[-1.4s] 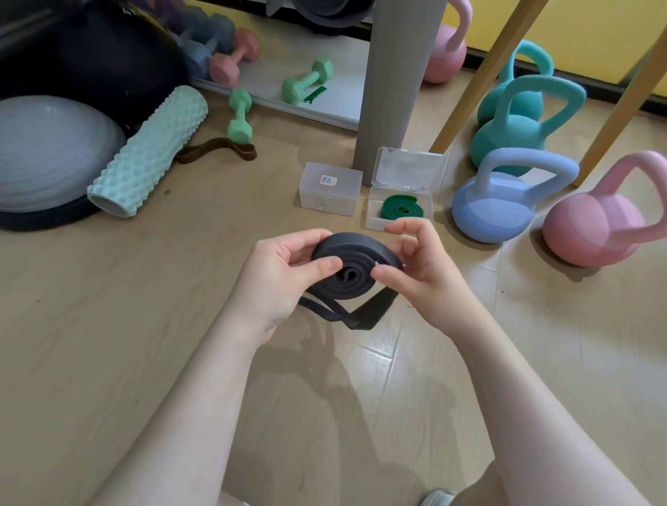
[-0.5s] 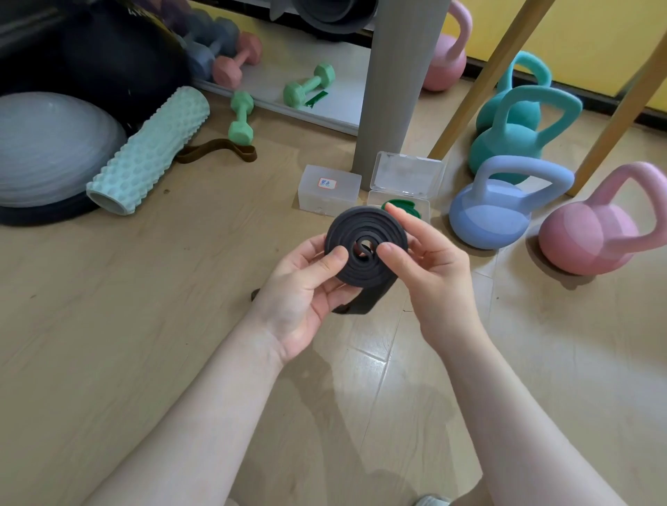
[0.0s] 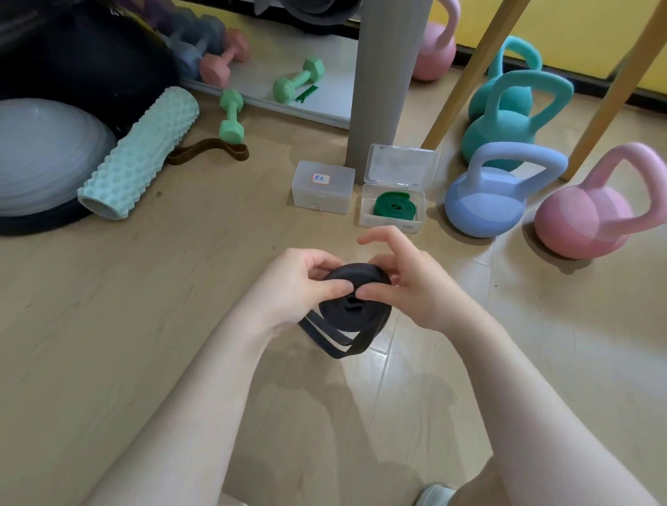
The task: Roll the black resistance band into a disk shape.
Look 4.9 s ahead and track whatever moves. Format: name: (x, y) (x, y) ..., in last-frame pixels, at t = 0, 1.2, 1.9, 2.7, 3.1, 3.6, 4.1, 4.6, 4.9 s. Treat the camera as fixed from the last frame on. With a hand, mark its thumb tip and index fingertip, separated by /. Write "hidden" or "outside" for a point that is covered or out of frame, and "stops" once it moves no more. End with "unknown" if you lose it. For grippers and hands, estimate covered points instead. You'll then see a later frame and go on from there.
black resistance band: (354, 299) (348, 244) (371, 305) (355, 262) (352, 262) (352, 255) (353, 307) (352, 279) (342, 256)
left hand: (353, 284)/(359, 269) (327, 239)/(328, 222) (364, 291)/(369, 279) (335, 247)/(345, 231) (332, 245)/(343, 232) (329, 245)/(334, 236) (355, 286)/(359, 270) (346, 263)/(361, 248) (325, 240)/(332, 216)
right hand: (354, 288)/(353, 248) (368, 253)/(371, 223) (374, 282)/(353, 265) (381, 259)/(386, 236) (396, 232)/(390, 227) (371, 252)/(370, 227) (362, 287)/(350, 263) (369, 278)/(371, 255) (387, 253)/(394, 237)

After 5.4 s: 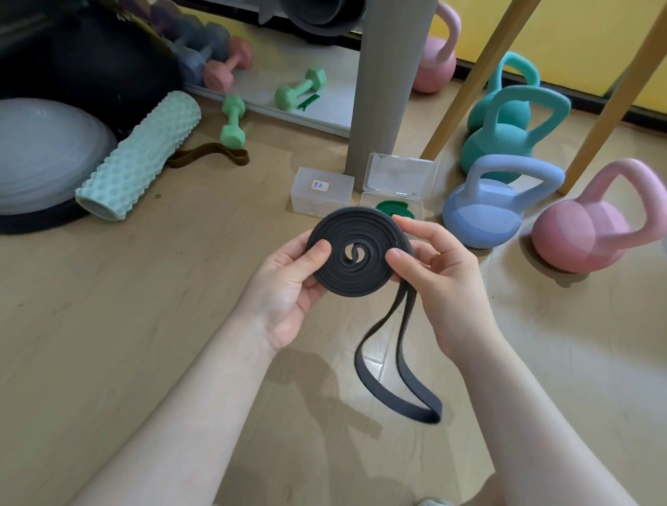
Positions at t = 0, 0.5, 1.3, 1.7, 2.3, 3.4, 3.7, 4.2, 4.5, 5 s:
black resistance band: (355, 252) (355, 330) (346, 264) (348, 267) (346, 308) (354, 318) (352, 292) (355, 311) (344, 321) (341, 279)
left hand: (331, 244)/(342, 227) (364, 309)/(365, 290) (326, 237)/(325, 222) (330, 248)/(325, 233) (349, 289)/(355, 272) (360, 295)/(360, 278) (344, 266)/(341, 252) (349, 287)/(341, 278) (353, 292)/(347, 279) (324, 246)/(318, 241)
right hand: (386, 253)/(388, 224) (366, 306)/(351, 285) (375, 259)/(381, 233) (371, 266)/(377, 242) (355, 292)/(362, 263) (361, 289)/(366, 271) (378, 275)/(382, 255) (367, 288)/(361, 269) (352, 297)/(360, 277) (365, 276)/(379, 250)

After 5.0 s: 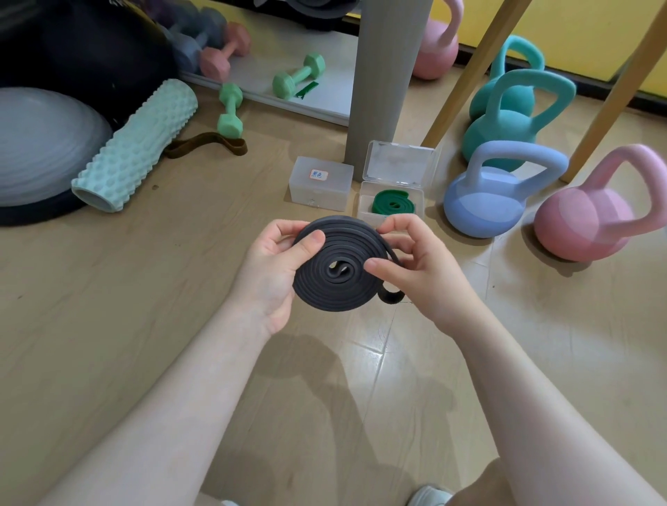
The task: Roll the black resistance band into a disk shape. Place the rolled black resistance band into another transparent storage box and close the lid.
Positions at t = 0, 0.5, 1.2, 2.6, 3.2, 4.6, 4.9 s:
black resistance band: (339, 266) (351, 302) (357, 286) (206, 259) (263, 225) (299, 215) (303, 213)
left hand: (321, 233)/(315, 227) (350, 284)/(348, 259) (344, 249)/(354, 239) (194, 222)/(200, 179) (255, 197)/(263, 184) (293, 198)/(296, 191) (293, 197)/(294, 189)
right hand: (363, 263)/(377, 236) (361, 284)/(354, 260) (375, 260)/(384, 236) (223, 215)/(223, 213) (269, 195)/(270, 193) (323, 197)/(325, 183) (329, 207)/(329, 188)

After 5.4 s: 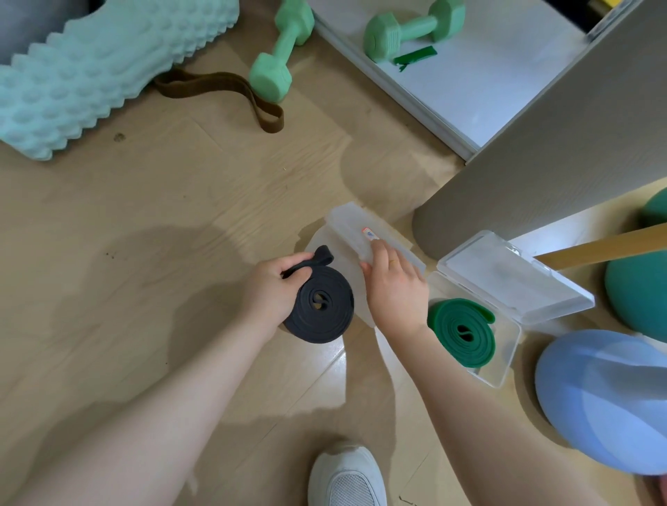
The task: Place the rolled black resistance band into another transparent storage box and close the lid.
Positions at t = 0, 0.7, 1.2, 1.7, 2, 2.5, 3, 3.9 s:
black resistance band: (319, 302) (310, 315) (320, 288) (314, 291) (315, 292) (333, 289) (352, 261) (353, 253)
translucent storage box with label: (360, 256) (358, 239) (363, 238) (356, 241) (368, 228) stops
left hand: (306, 266)/(315, 248) (310, 274)/(328, 259) (306, 254)/(314, 241) (301, 257)/(310, 244) (304, 256)/(314, 242) (347, 249)/(348, 222) (341, 297)/(328, 229) (337, 268)/(360, 223)
right hand: (366, 258)/(378, 251) (399, 182)/(400, 173) (396, 241)/(405, 192) (373, 236)/(389, 217) (356, 263)/(350, 242) (358, 266)/(358, 249) (379, 260)/(381, 258) (355, 266)/(378, 259)

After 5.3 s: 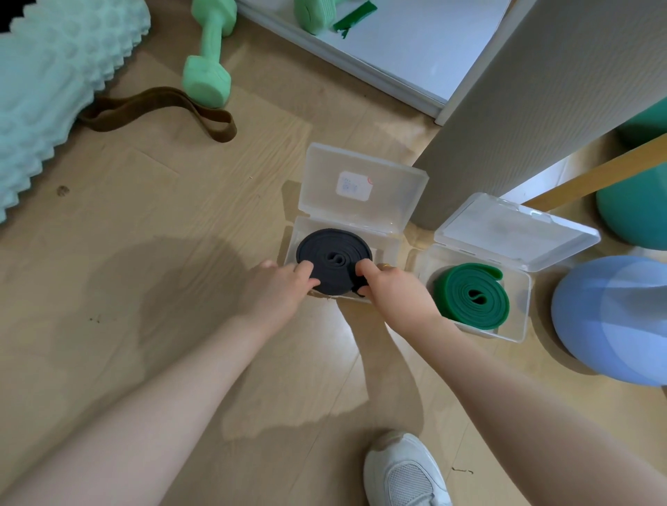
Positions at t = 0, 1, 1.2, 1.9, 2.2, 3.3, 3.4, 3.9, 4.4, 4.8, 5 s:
translucent storage box with label: (351, 230) (352, 240) (352, 239) (349, 233) (348, 234) (347, 246) (341, 267) (338, 262) (341, 255) stops
left hand: (306, 296)/(295, 287) (320, 291)/(309, 273) (321, 288)/(308, 272) (308, 281)/(307, 280) (306, 294)/(302, 300) (276, 230)/(288, 243) (262, 237)/(297, 247) (289, 280)/(283, 261) (314, 290)/(306, 216) (300, 288)/(311, 242) (306, 279)/(318, 245)
right hand: (361, 280)/(361, 266) (350, 301)/(349, 272) (346, 296)/(357, 273) (356, 304)/(365, 286) (357, 300)/(362, 296) (427, 187)/(424, 173) (414, 216)/(389, 238) (365, 283)/(377, 282) (349, 280)/(342, 274) (349, 281)/(348, 310) (355, 280)/(362, 263)

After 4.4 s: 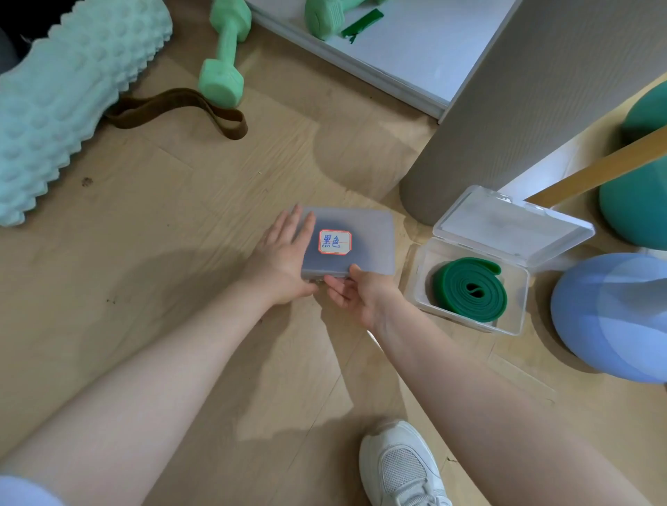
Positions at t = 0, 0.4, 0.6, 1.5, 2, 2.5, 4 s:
clear storage box with green band: (486, 263) (486, 263) (486, 263) (478, 265) (467, 284) (451, 261) (432, 251)
left hand: (315, 277)/(309, 207) (302, 277)/(313, 233) (308, 268)/(320, 236) (350, 294)/(356, 243) (466, 276)/(457, 236) (413, 275)/(419, 259) (330, 240)/(289, 245)
right hand: (349, 269)/(342, 264) (349, 269)/(347, 297) (354, 268)/(361, 252) (472, 241)/(486, 199) (482, 322)/(501, 282) (474, 294)/(467, 262) (469, 257)/(483, 243)

